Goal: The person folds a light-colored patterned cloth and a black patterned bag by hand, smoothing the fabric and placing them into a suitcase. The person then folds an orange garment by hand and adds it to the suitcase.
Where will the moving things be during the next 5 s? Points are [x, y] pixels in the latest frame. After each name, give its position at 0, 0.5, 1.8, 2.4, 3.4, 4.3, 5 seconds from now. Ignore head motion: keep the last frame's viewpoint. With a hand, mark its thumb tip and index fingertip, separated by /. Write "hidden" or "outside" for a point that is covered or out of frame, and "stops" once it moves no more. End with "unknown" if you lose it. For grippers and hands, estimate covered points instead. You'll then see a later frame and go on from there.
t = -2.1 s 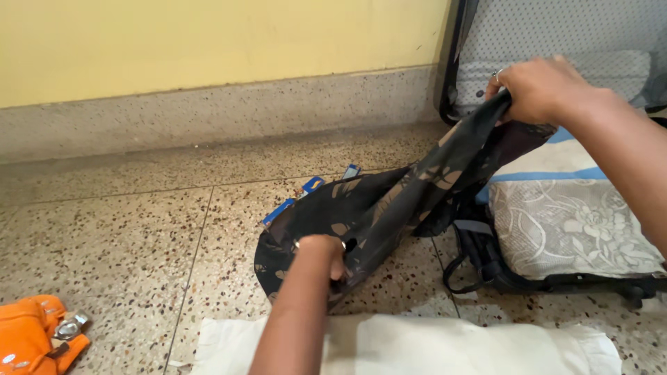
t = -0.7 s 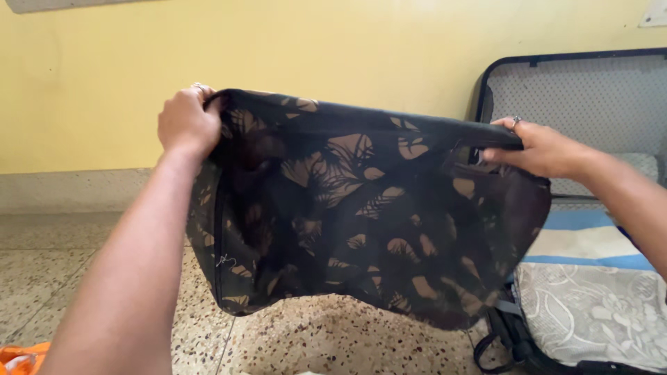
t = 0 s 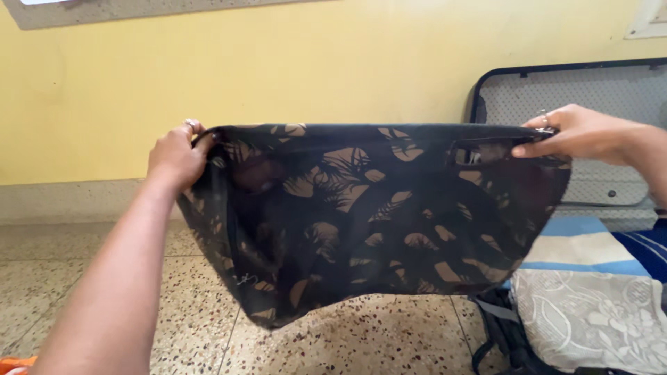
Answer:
black leaf-patterned bag: [370, 214] [387, 233] [397, 250] [385, 227] [362, 184] [388, 294] [393, 300]
left hand: [216, 137]/[206, 134] [249, 155]/[250, 166] [359, 183]/[383, 166] [324, 180]/[325, 155] [308, 157]/[314, 143] [386, 315]/[383, 291] [392, 338]/[377, 332]
right hand: [513, 156]/[517, 144] [507, 144]/[515, 147] [468, 186]/[460, 152] [463, 135]/[451, 101] [438, 143]/[434, 139] [416, 312]/[413, 292] [403, 325]/[401, 307]

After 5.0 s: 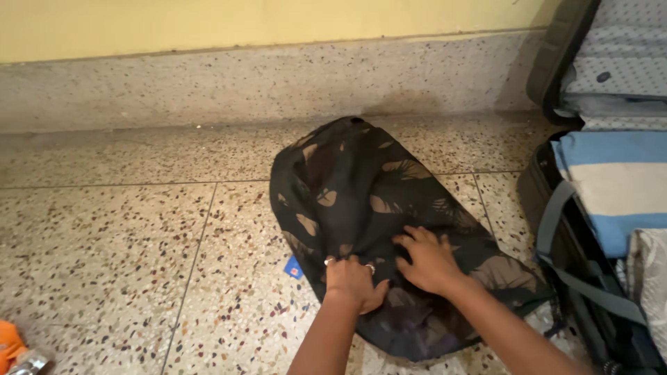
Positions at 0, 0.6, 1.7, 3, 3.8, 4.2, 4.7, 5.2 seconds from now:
black leaf-patterned bag: [388, 234] [400, 231] [416, 236] [372, 235] [369, 239] [375, 238] [364, 244] [362, 247]
long blue cardboard strip: [295, 267] hidden [216, 220] [190, 214] stops
left hand: [386, 284]/[366, 273] [293, 254]/[292, 249] [228, 249]/[216, 250] [315, 250]/[293, 224] [296, 246]/[276, 227] [282, 244]/[250, 232] [258, 234]/[249, 229] [268, 256]/[261, 265]
right hand: [400, 265]/[398, 241] [292, 253]/[309, 217] [343, 228]/[347, 215] [372, 253]/[373, 217] [400, 237]/[409, 211] [405, 241]/[415, 211] [332, 287]/[338, 252] [328, 289]/[335, 253]

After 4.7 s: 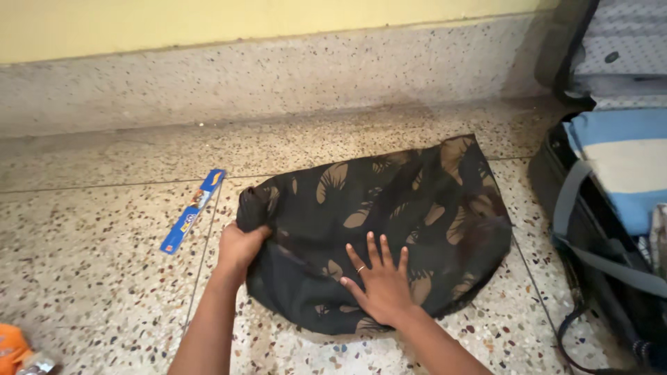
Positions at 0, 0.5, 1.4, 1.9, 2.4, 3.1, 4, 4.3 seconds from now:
black leaf-patterned bag: [375, 237] [373, 242] [401, 227] [412, 235] [419, 240] [421, 240] [427, 241] [427, 236]
blue cardboard piece with white flap: hidden hidden [367, 223] [367, 223] [354, 200] [189, 193] [196, 203] [196, 203]
left hand: [266, 230]/[257, 227] [276, 253]/[269, 263] [442, 207]/[422, 191] [431, 213]/[432, 200] [338, 244]/[334, 228] [221, 220]/[199, 194] [416, 247]/[386, 237] [416, 246]/[400, 236]
right hand: [344, 281]/[349, 246] [340, 284]/[346, 247] [440, 265]/[440, 236] [461, 211]/[472, 188] [399, 245]/[399, 214] [400, 247]/[400, 218] [428, 210]/[409, 193] [414, 214]/[396, 193]

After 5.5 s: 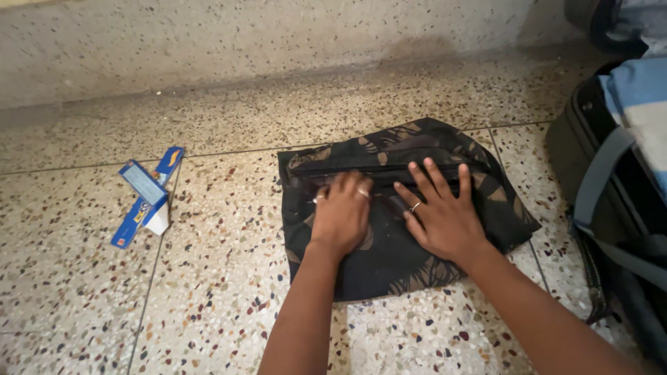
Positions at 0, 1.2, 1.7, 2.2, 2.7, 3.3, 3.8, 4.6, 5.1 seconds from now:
black leaf-patterned bag: [396, 214] [394, 209] [391, 215] [384, 215] [390, 211] [392, 219] [508, 134] outside outside
left hand: [367, 201]/[368, 179] [359, 204]/[345, 172] [340, 201]/[316, 180] [332, 203]/[314, 177] [314, 191]/[271, 179] [307, 209]/[281, 194] [314, 110]/[302, 80] outside outside
right hand: [407, 218]/[399, 185] [413, 217]/[399, 187] [424, 197]/[430, 167] [443, 185]/[435, 162] [446, 179]/[471, 154] [452, 184]/[483, 162] [607, 71]/outside outside outside

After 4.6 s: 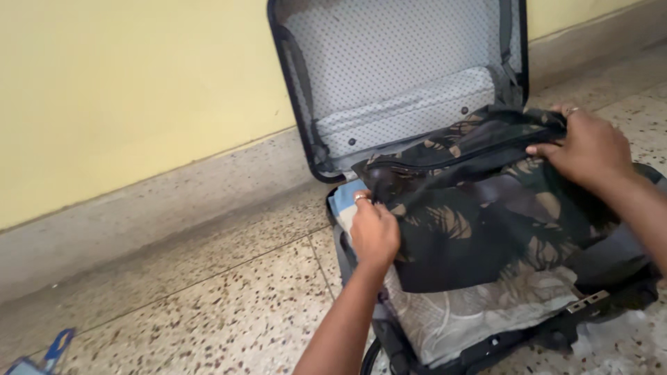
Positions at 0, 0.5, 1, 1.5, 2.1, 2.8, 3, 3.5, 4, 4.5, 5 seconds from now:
black leaf-patterned bag: [490, 198] [521, 164] [511, 182] [501, 180] [502, 179] [504, 176] [504, 176] [504, 176] [504, 176] [504, 176] hidden
left hand: [378, 204]/[368, 194] [432, 182]/[423, 178] [460, 165]/[446, 140] [476, 191]/[452, 166] [472, 191]/[451, 165] [415, 199]/[386, 179] [398, 205]/[366, 186] [357, 217]/[340, 190] [240, 255]/[219, 227] [87, 356]/[45, 333] outside
right hand: [529, 150]/[557, 120] [566, 111]/[595, 76] [536, 159]/[553, 137] [531, 166]/[549, 145] [527, 165]/[551, 145] [455, 188]/[479, 164] [456, 188]/[489, 168] [434, 204]/[462, 182] [354, 212]/[375, 189] [202, 277]/[223, 243] outside/[79, 350]

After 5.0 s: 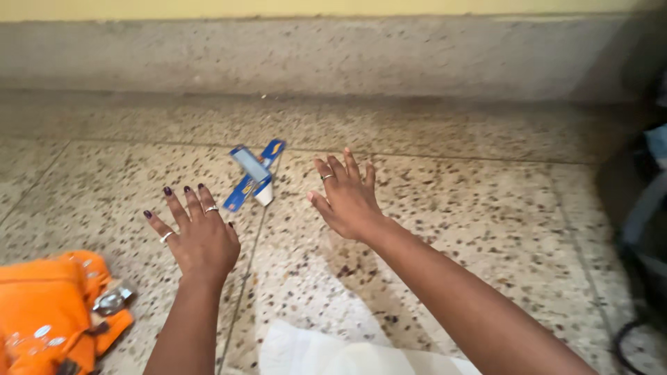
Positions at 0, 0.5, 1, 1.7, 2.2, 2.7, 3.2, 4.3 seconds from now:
orange jacket with silver belt: [52, 312] [52, 312] [36, 323] [38, 323] [76, 316] [301, 223] [379, 211] [409, 165]
left hand: [223, 226]/[198, 188] [154, 286]/[119, 262] [140, 276]/[118, 273] [127, 292]/[89, 282] [162, 223]/[150, 225] [317, 143]/[321, 139] [389, 272]/[362, 234] [347, 133]/[347, 139]
right hand: [311, 196]/[320, 161] [246, 246]/[251, 212] [213, 274]/[219, 238] [230, 268]/[235, 233] [204, 283]/[212, 233] [365, 162]/[368, 155] [486, 167]/[485, 146] [512, 115]/[508, 106]

